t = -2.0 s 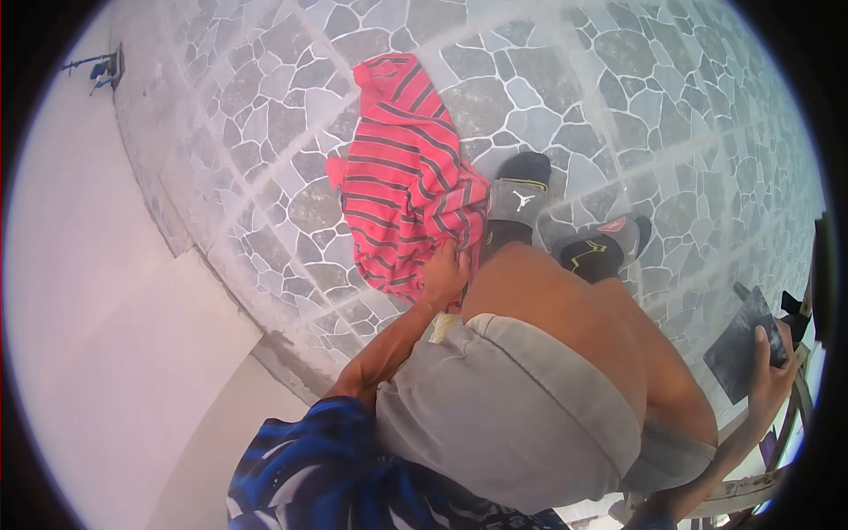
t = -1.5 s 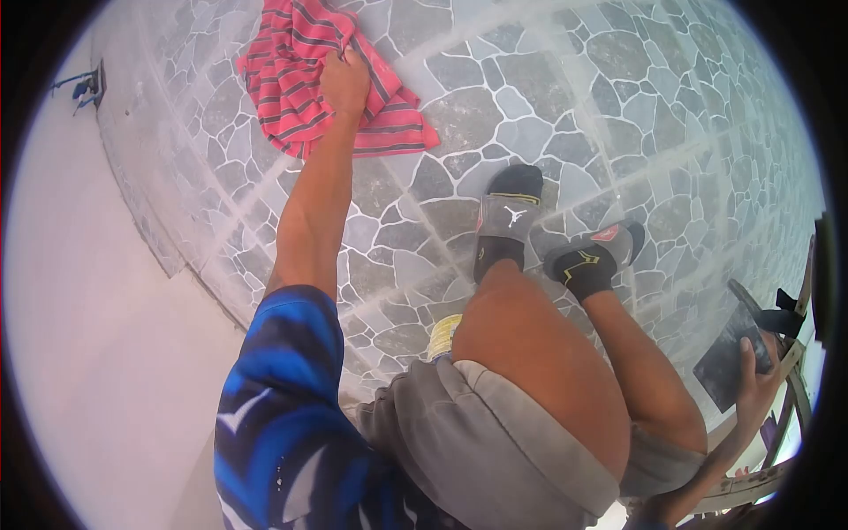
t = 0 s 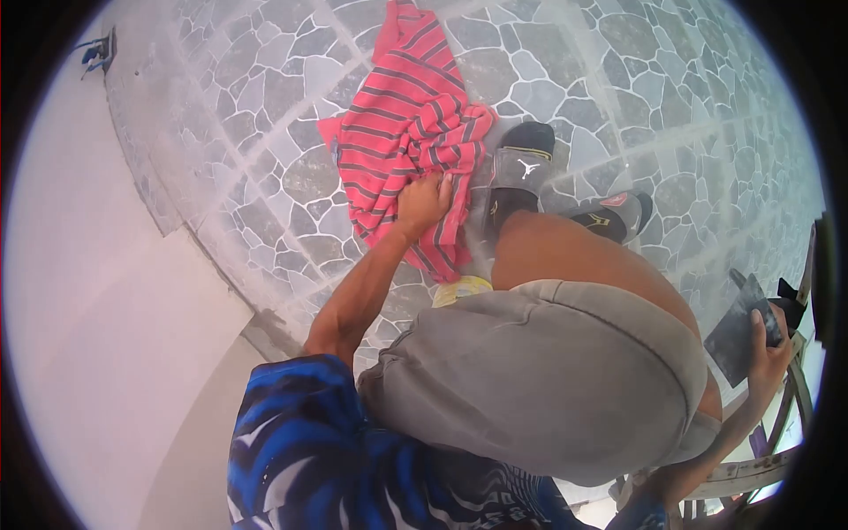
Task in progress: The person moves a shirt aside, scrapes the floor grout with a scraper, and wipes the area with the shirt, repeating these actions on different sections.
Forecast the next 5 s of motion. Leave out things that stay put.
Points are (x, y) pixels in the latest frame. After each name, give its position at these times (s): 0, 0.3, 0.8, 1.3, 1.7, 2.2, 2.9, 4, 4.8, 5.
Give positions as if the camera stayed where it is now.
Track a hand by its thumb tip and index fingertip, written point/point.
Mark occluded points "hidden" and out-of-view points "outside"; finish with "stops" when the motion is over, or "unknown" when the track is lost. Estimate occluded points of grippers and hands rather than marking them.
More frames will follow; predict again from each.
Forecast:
pink striped shirt: (404, 132) (278, 79) (258, 117) (367, 142) (324, 79) (328, 92) (373, 74) (422, 65) (402, 62) (399, 59)
metal scraper with black handle: (742, 331) (752, 322) (752, 324) (746, 320) (753, 320) (733, 261) (646, 174) (614, 168) (605, 129) (599, 118)
left hand: (445, 173)/(437, 180) (240, 53)/(238, 60) (332, 114)/(322, 107) (470, 207)/(469, 196) (407, 53)/(395, 51) (420, 101)/(406, 72) (447, 86)/(436, 57) (505, 72)/(499, 49) stops
right hand: (761, 311)/(763, 305) (768, 307)/(778, 298) (762, 311)/(775, 300) (760, 305)/(767, 298) (767, 306)/(769, 303) (738, 260)/(744, 244) (647, 172)/(654, 166) (608, 174)/(614, 160) (603, 138)/(604, 124) (601, 132)/(599, 114)

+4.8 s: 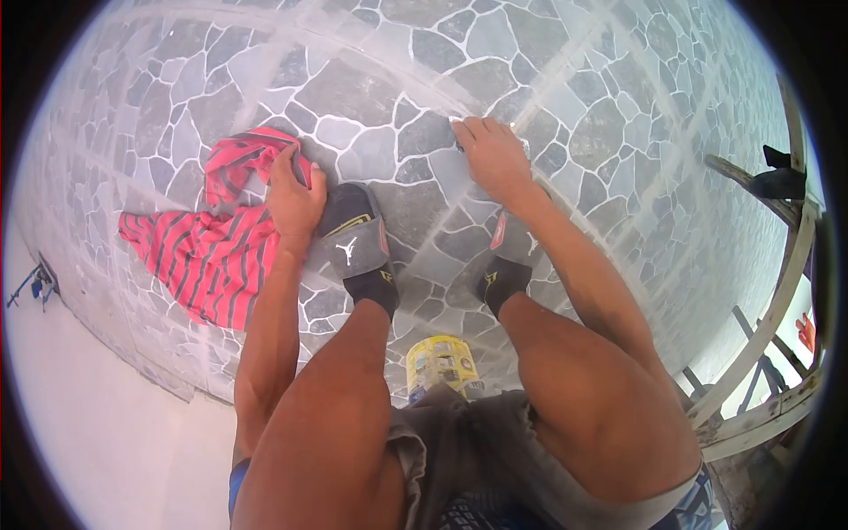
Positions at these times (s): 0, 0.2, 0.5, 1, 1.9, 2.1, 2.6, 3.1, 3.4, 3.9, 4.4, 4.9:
pink striped shirt: (223, 245) (219, 244) (222, 246) (220, 246) (215, 246) (212, 246) (211, 244) (209, 243) (207, 242) (204, 247) stops
metal scraper with black handle: (464, 136) (450, 128) (445, 127) (438, 132) (413, 117) (390, 82) (375, 101) (324, 54) (307, 49) (301, 80) (285, 49) (285, 43)
right hand: (468, 149)/(459, 131) (462, 143)/(448, 122) (461, 147)/(442, 124) (451, 141)/(442, 129) (424, 124)/(416, 113) (411, 105)/(395, 90) (385, 105)/(376, 97) (343, 69)/(336, 62) (325, 63)/(322, 60) (309, 75)/(307, 71) (301, 56)/(299, 54) (300, 47)/(298, 44)

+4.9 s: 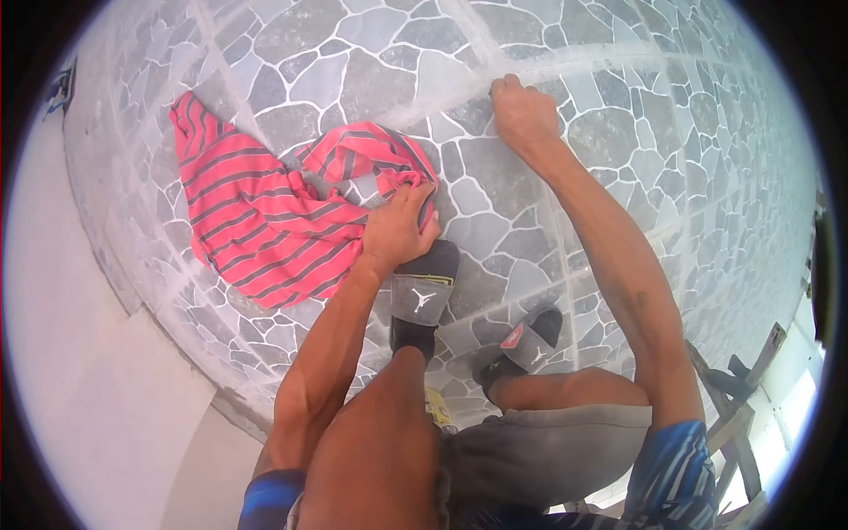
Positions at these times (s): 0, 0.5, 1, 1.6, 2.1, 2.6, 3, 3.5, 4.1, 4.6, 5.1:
metal scraper with black handle: (494, 93) (492, 94) (501, 97) (570, 129) (505, 97) (508, 93) (552, 124) (554, 88) (565, 68) (533, 112) (546, 156)
right hand: (504, 109)/(502, 104) (502, 112)/(500, 107) (507, 112)/(506, 106) (516, 118)/(507, 111) (528, 109)/(502, 94) (523, 105)/(504, 88) (500, 116)/(500, 109) (503, 87)/(501, 80) (545, 41)/(561, 49) (540, 95)/(546, 99) (542, 110)/(544, 110)

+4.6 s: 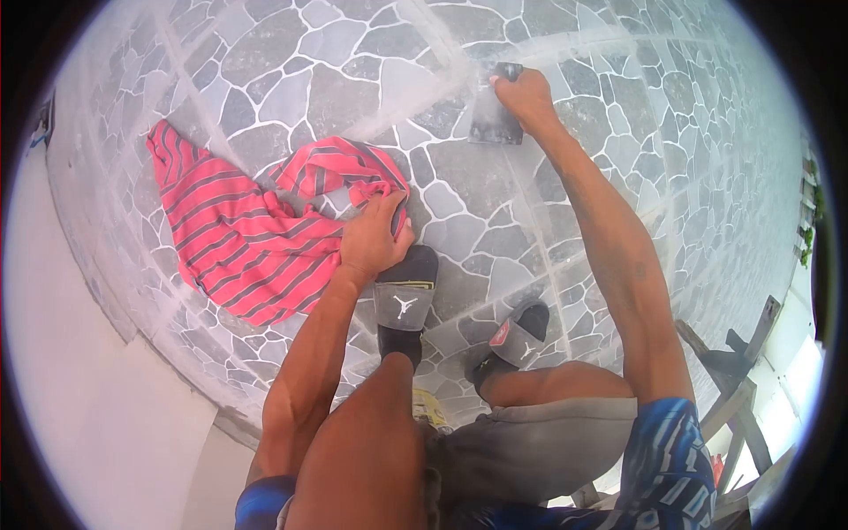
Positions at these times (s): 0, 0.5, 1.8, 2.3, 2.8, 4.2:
pink striped shirt: (262, 232) (260, 235) (285, 238) (287, 238) (286, 239) (308, 247)
metal scraper with black handle: (497, 109) (514, 151) (563, 253) (566, 275) (568, 277) (559, 256)
right hand: (501, 91)/(509, 94) (505, 105)/(508, 105) (561, 221)/(564, 212) (564, 247)/(566, 234) (567, 252)/(568, 244) (555, 242)/(559, 229)

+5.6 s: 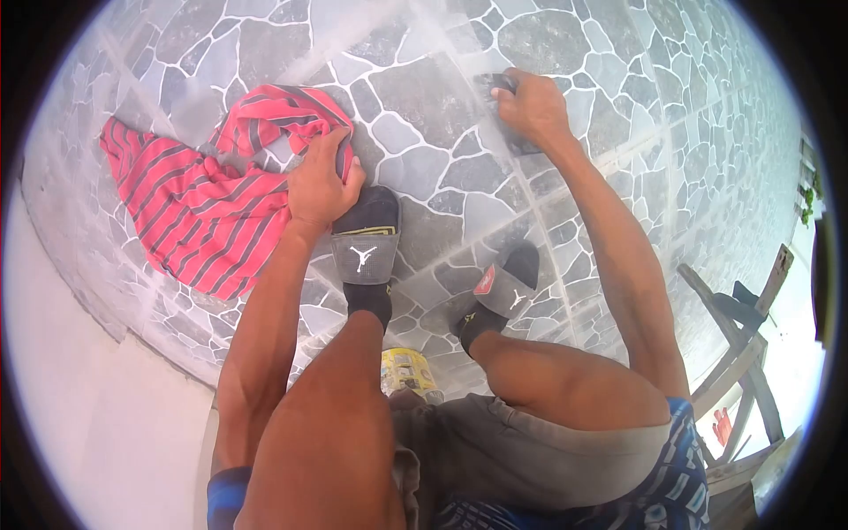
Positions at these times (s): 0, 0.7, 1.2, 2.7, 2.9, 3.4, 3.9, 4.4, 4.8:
pink striped shirt: (225, 201) (219, 199) (210, 200) (316, 41) (300, 50) (488, 120) (422, 20) (508, 143) (544, 204)
metal scraper with black handle: (506, 113) (528, 83) (453, 22) (588, 306) (581, 302) (547, 298) (552, 302) (554, 308) (545, 328)
left hand: (357, 161)/(346, 131) (355, 164)/(343, 133) (354, 165)/(343, 133) (455, 30)/(441, 12) outside (526, 197)/(514, 140) (421, 44)/outside (487, 139)/(507, 84) (523, 249)/(532, 194)
right hand: (505, 96)/(512, 85) (501, 45)/(509, 36) outside (595, 293)/(591, 293) (587, 289)/(585, 289) (552, 291)/(554, 281) (554, 301)/(558, 297) (552, 307)/(555, 301) (547, 328)/(548, 319)

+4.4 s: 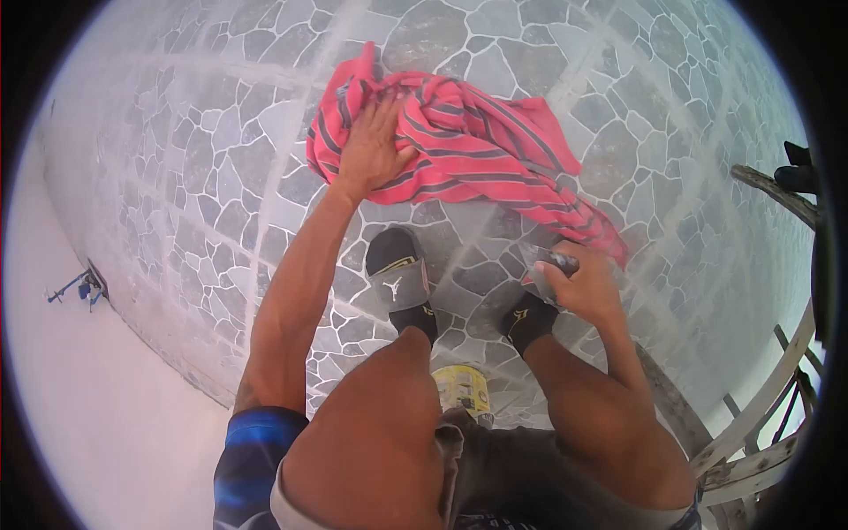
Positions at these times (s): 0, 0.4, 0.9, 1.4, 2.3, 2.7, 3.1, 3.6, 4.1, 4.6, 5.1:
pink striped shirt: (437, 139) (510, 173) (366, 87) (399, 83) (447, 165) (438, 189) (434, 187) (433, 186) (400, 131) (398, 112) (380, 161)
metal scraper with black handle: (549, 269) (541, 294) (539, 303) (527, 292) (498, 210) (417, 109) (393, 84) (378, 70) outside (501, 83) (518, 134)
left hand: (419, 147)/(401, 96) (514, 225)/(492, 170) (386, 107)/(345, 86) (382, 98)/(349, 66) (448, 213)/(442, 177) (422, 217)/(413, 191) (428, 227)/(421, 204) (428, 225)/(420, 201) (395, 110)/(364, 82) (375, 119)/(349, 81) (353, 196)/(332, 158)
right hand: (543, 268)/(551, 261) (539, 291)/(545, 283) (535, 302)/(545, 296) (524, 293)/(533, 284) (490, 191)/(497, 179) (396, 95)/(417, 89) (390, 76)/(385, 65) (379, 72)/(372, 66) outside (507, 85)/(509, 82) (524, 133)/(520, 123)

